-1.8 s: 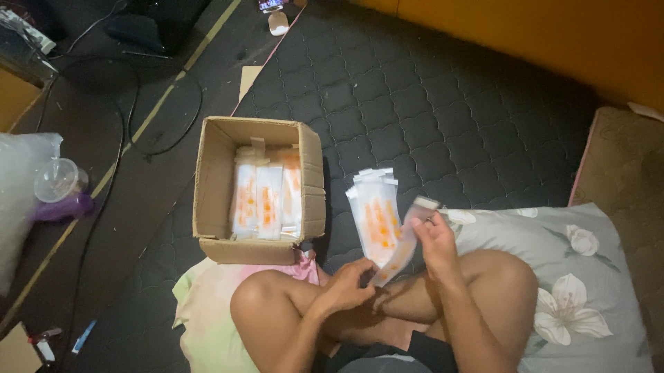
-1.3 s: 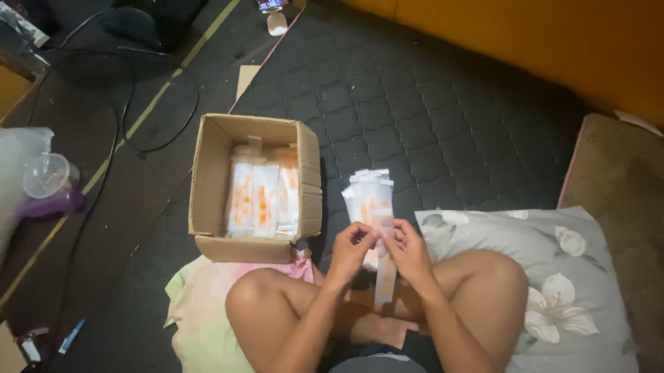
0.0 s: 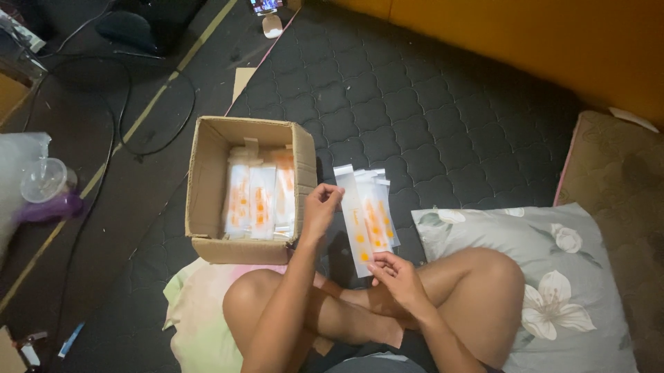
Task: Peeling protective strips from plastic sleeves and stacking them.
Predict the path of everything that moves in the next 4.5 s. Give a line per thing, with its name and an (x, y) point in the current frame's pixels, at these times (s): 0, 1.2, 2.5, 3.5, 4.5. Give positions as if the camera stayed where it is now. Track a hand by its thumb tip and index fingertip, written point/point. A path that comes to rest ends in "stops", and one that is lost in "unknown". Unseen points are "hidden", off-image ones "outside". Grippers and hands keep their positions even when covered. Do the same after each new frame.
clear plastic sleeve with orange print: (354, 220) (378, 242) (363, 235) (392, 239) (388, 225)
left hand: (341, 189)/(343, 194) (360, 239)/(356, 242) (358, 183)/(359, 187) (349, 206)/(349, 207) (333, 225)/(332, 214)
right hand: (369, 268)/(368, 260) (389, 242)/(388, 244) (376, 265)/(366, 267) (418, 266)/(432, 247) (403, 223)/(405, 230)

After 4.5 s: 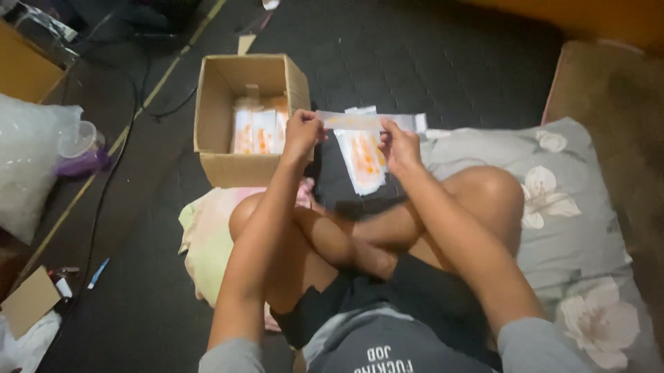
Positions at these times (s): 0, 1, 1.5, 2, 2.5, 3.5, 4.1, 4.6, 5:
clear plastic sleeve with orange print: (368, 122) (367, 92) (368, 95) (366, 89) (369, 108) (356, 115) (348, 114) (348, 110) (343, 103)
left hand: (319, 124)/(318, 118) (320, 95)/(322, 95) (320, 100)/(322, 100) (318, 94)/(320, 93) (351, 131)/(355, 121) (351, 85)/(351, 90) (344, 87)/(345, 93) (342, 85)/(344, 94) (327, 80)/(330, 86)
right hand: (382, 118)/(385, 127) (389, 91)/(389, 92) (388, 93)/(390, 94) (389, 89)/(390, 91) (367, 90)/(372, 86) (356, 125)/(358, 120) (346, 150)/(345, 143) (347, 144)/(349, 140) (360, 138)/(362, 139)

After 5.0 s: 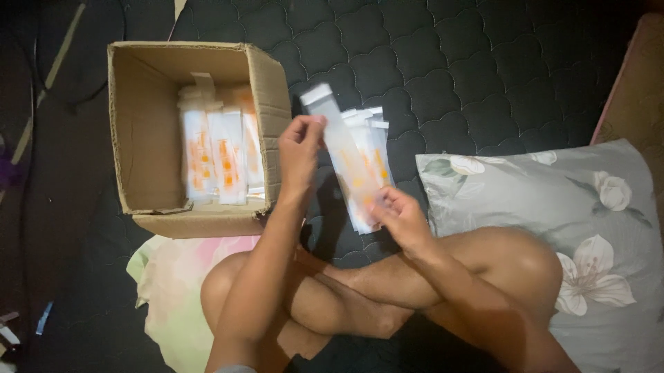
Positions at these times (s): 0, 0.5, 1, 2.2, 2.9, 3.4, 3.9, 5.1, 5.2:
clear plastic sleeve with orange print: (345, 153) (404, 170) (363, 155) (357, 134) (395, 154) (380, 182) (356, 190) (353, 183) (353, 182)
left hand: (321, 119)/(325, 126) (364, 170)/(361, 171) (316, 157)/(312, 155) (302, 140)/(299, 139) (348, 189)/(348, 184) (371, 179)/(371, 168) (333, 130)/(331, 133) (331, 124)/(331, 124) (330, 124)/(329, 124)
right hand: (368, 207)/(371, 205) (407, 158)/(393, 155) (390, 153)/(393, 156) (426, 132)/(427, 133) (450, 121)/(449, 120) (380, 165)/(382, 147) (356, 199)/(357, 186) (362, 221)/(354, 213) (361, 219)/(353, 210)

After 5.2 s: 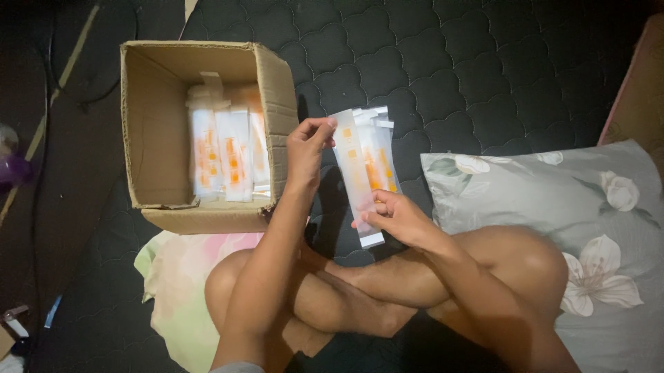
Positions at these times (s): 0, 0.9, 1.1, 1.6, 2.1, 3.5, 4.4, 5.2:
clear plastic sleeve with orange print: (357, 178) (356, 175) (377, 177) (394, 159) (366, 158) (359, 177) stops
left hand: (334, 121)/(334, 121) (335, 135)/(337, 136) (356, 157)/(359, 154) (379, 154)/(383, 140) (356, 129)/(355, 131) (350, 151)/(352, 151) (235, 144)/(223, 133) (245, 161)/(221, 150)
right hand: (364, 215)/(357, 207) (365, 201)/(367, 203) (386, 179)/(385, 179) (411, 150)/(389, 150) (373, 178)/(367, 175) (363, 219)/(365, 222) (271, 206)/(271, 192) (252, 176)/(252, 178)

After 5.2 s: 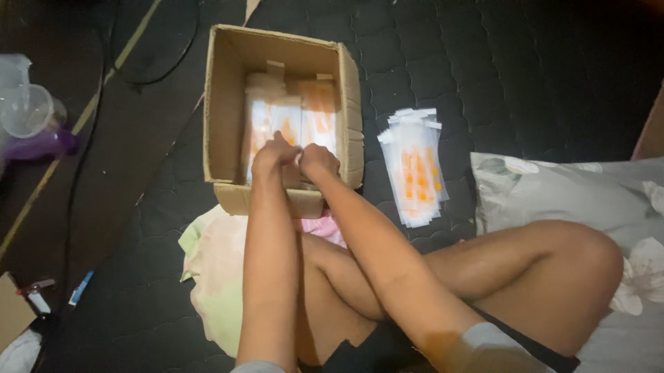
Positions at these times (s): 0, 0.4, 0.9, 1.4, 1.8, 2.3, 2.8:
clear plastic sleeve with orange print: (287, 140) (293, 137) (444, 153) (468, 182) (448, 158) (451, 151) (454, 146)
left hand: (302, 149)/(277, 138) (292, 119)/(299, 118) (401, 146)/(400, 144) (455, 178)/(449, 174) (406, 156)/(399, 150) (402, 145)/(397, 141) (405, 139)/(401, 133)
right hand: (308, 164)/(307, 167) (306, 135)/(300, 126) (503, 145)/(497, 141) (442, 178)/(437, 173) (462, 160)/(464, 162) (503, 154)/(501, 151) (508, 143)/(510, 143)

